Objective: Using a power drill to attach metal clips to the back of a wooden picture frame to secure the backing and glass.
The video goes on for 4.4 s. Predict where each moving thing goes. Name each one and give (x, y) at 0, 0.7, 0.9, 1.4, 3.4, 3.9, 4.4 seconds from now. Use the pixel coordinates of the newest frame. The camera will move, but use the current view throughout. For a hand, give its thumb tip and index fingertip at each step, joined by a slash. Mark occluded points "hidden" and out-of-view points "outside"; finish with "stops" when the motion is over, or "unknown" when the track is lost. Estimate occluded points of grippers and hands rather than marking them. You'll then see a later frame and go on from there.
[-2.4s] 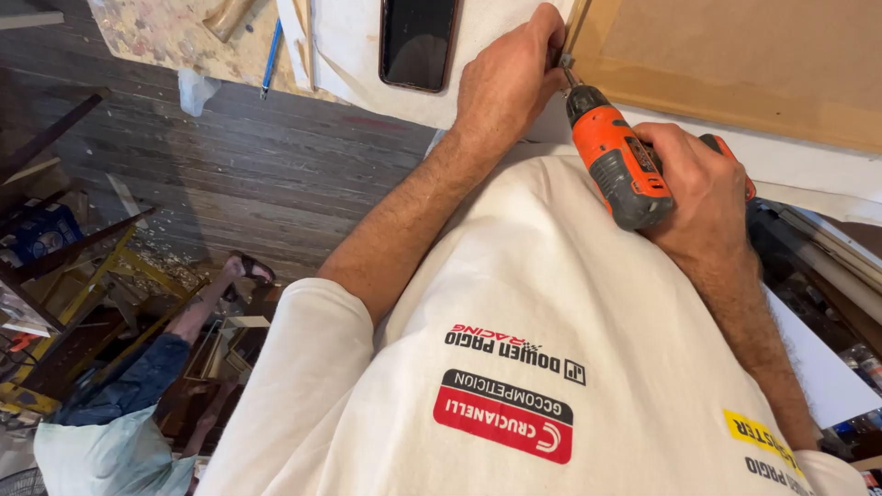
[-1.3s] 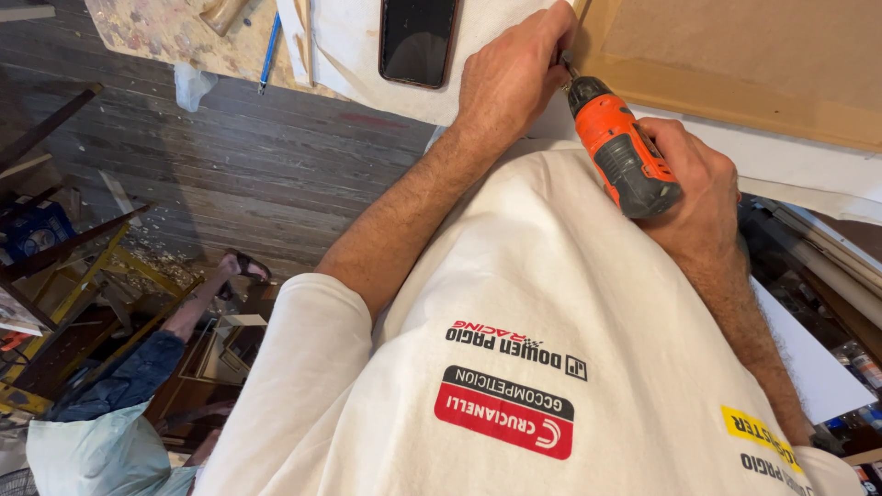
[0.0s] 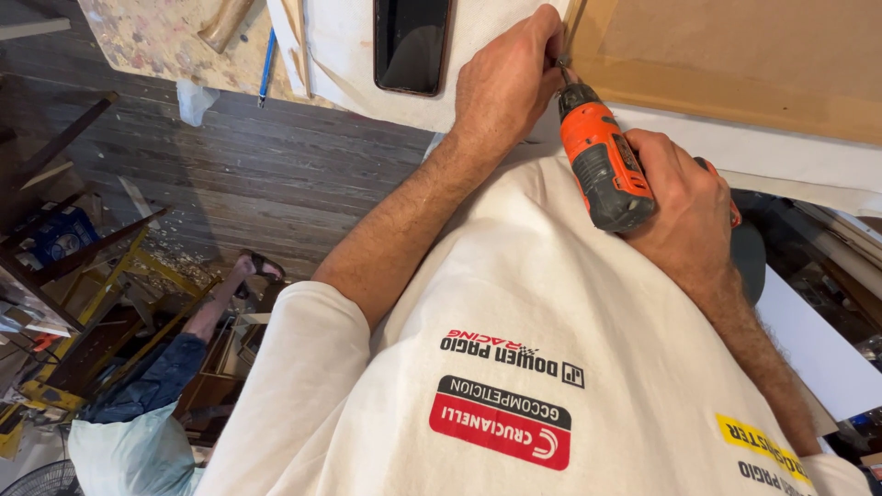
orange and black cordless drill: (604, 157) (608, 154) (608, 154) (606, 153) (708, 177) (702, 182) (691, 177)
L-shaped metal bracket: (562, 61) (563, 60) hidden hidden (559, 84) (566, 84) (574, 84)
left hand: (560, 78)/(546, 57) (553, 81)/(544, 58) (556, 80)/(551, 58) (558, 80)/(544, 56) (551, 101)/(533, 82) unknown
right hand: (612, 172)/(626, 151) (611, 170)/(629, 146) (610, 170)/(626, 144) (608, 171)/(627, 151) (677, 197)/(685, 212) (677, 202)/(693, 229) (666, 199)/(679, 196)

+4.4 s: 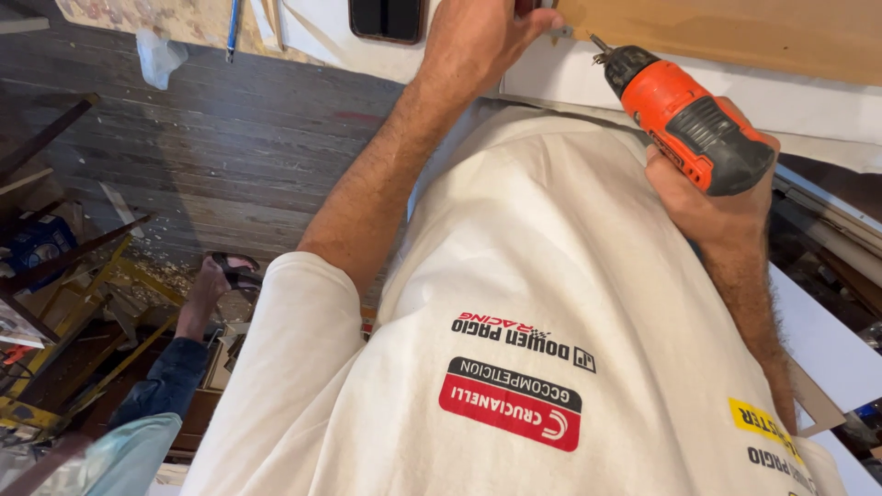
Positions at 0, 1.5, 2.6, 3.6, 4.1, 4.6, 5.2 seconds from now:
orange and black cordless drill: (686, 118) (689, 110) (677, 100) (619, 90) (606, 94) (613, 86) (605, 92)
L-shaped metal bracket: (558, 28) (550, 26) (554, 11) (552, 1) stops
left hand: (559, 21)/(521, 21) (541, 45)/(519, 26) (564, 30)/(519, 10) (543, 23)/(522, 16) (547, 22)/(526, 12) (547, 23)/(527, 4) (552, 21)/(526, 1)
right hand: (660, 146)/(674, 140) (664, 136)/(675, 126) (654, 130)/(661, 96) (618, 129)/(633, 79) (617, 113)/(629, 90) (616, 111)/(633, 82) (607, 112)/(628, 83)

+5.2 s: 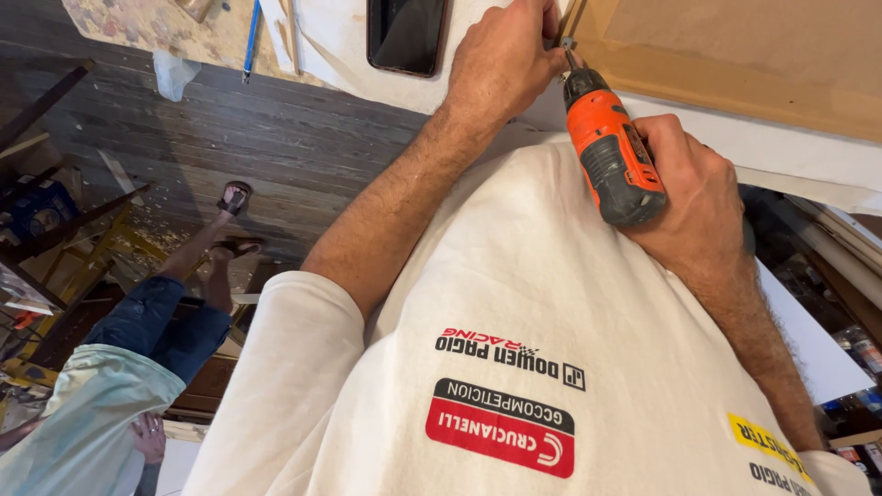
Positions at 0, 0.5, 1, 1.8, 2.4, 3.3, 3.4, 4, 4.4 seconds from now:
orange and black cordless drill: (612, 147) (609, 150) (615, 140) (622, 134) (620, 130) (655, 157) (653, 162) (695, 207) (677, 210)
left hand: (567, 59)/(543, 40) (572, 57)/(543, 42) (560, 57)/(544, 38) (555, 56)/(543, 37) (554, 59)/(543, 37) (576, 86)/(583, 53) (580, 89)/(592, 70) (556, 93)/(567, 89) (561, 125)/(570, 123)
right hand: (613, 167)/(635, 142) (617, 170)/(636, 145) (613, 165)/(637, 141) (621, 157)/(651, 139) (616, 153)/(650, 137) (643, 171)/(668, 146) (643, 176)/(669, 150) (652, 211)/(672, 193) (642, 215)/(656, 200)

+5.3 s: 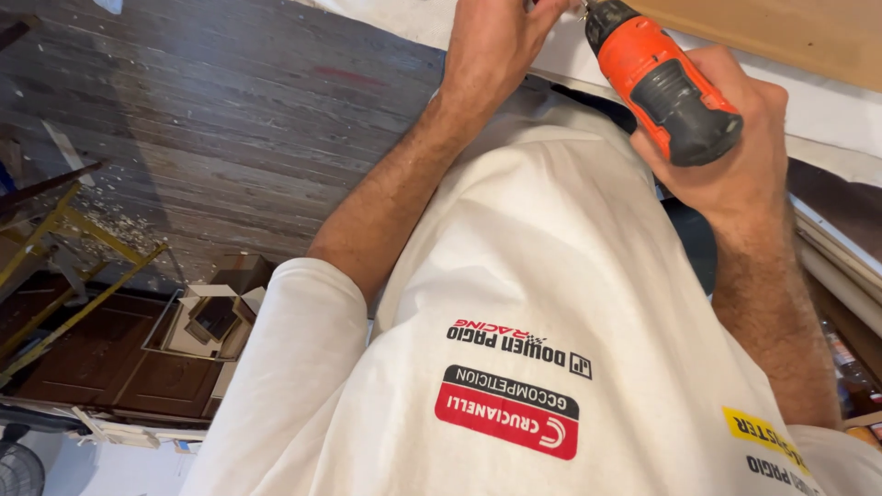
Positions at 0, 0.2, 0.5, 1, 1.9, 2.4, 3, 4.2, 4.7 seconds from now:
orange and black cordless drill: (661, 85) (654, 79) (646, 78) (641, 74) (643, 62) (695, 81) (856, 72) (796, 91) (730, 65)
right hand: (646, 125)/(677, 83) (644, 120)/(668, 79) (643, 118)/(663, 75) (636, 103)/(663, 74) (642, 95)/(682, 66) (680, 123)/(704, 70) (784, 107)/(774, 105) (785, 133)/(785, 102) (724, 103)/(740, 71)

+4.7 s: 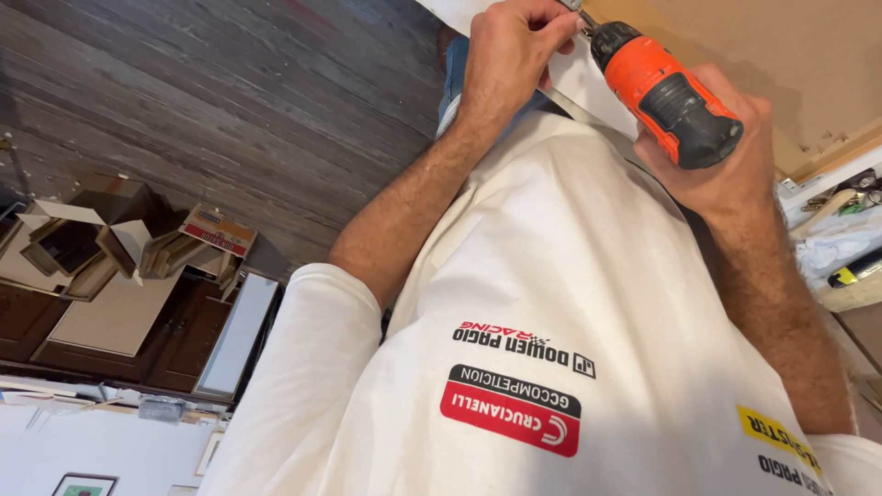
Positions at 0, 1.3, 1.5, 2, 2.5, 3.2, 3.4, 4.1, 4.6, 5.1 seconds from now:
orange and black cordless drill: (666, 95) (658, 90) (657, 84) (687, 21) (686, 5) (669, 21) (672, 29) (733, 120) (722, 140) (697, 128)
left hand: (576, 16)/(576, 36) (571, 20)/(575, 40) (571, 18)/(573, 38) (579, 12)/(570, 41) (580, 13)/(571, 34) (565, 15)/(567, 39) (571, 13)/(567, 39) (642, 63)/(668, 33) (630, 55)/(632, 46) (594, 21)/(614, 0)
right hand: (653, 128)/(673, 103) (655, 134)/(678, 88) (653, 132)/(683, 81) (696, 69)/(710, 51) (696, 29)/(721, 17) (691, 52)/(707, 21) (684, 81)/(688, 62) (680, 142)/(677, 151) (670, 159)/(665, 166) (645, 142)/(643, 147)

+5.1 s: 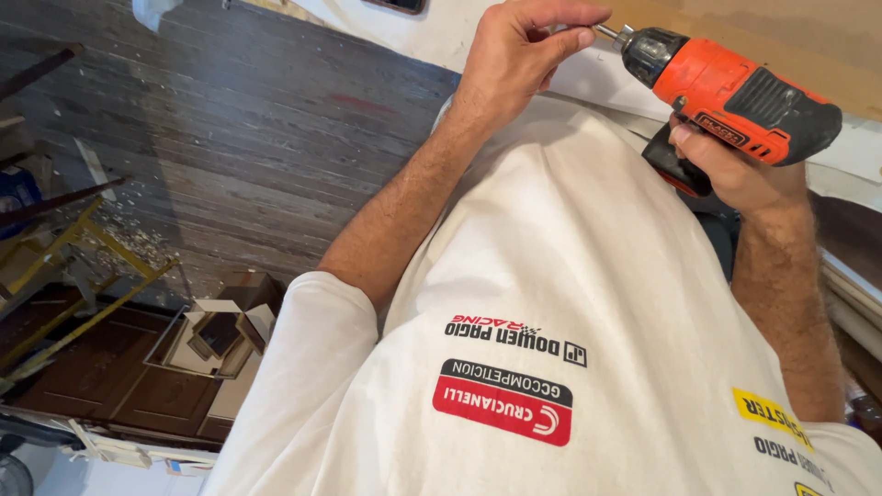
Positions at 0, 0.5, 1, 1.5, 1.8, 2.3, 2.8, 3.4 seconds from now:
orange and black cordless drill: (730, 95) (698, 107) (668, 99) (635, 97) (630, 92) (627, 86) (605, 86) (630, 27)
left hand: (590, 34)/(603, 12) (564, 51)/(587, 20) (547, 45)/(550, 39) (554, 29)/(528, 22) (555, 25)/(531, 20) (552, 24)/(531, 16) (548, 33)/(526, 21) (544, 29)/(525, 26)
right hand: (679, 124)/(679, 128) (654, 140)/(657, 118) (636, 128)/(639, 115) (629, 139)/(647, 89) (619, 113)/(644, 88) (614, 99)/(645, 84) (597, 99)/(635, 83) (636, 56)/(677, 31)

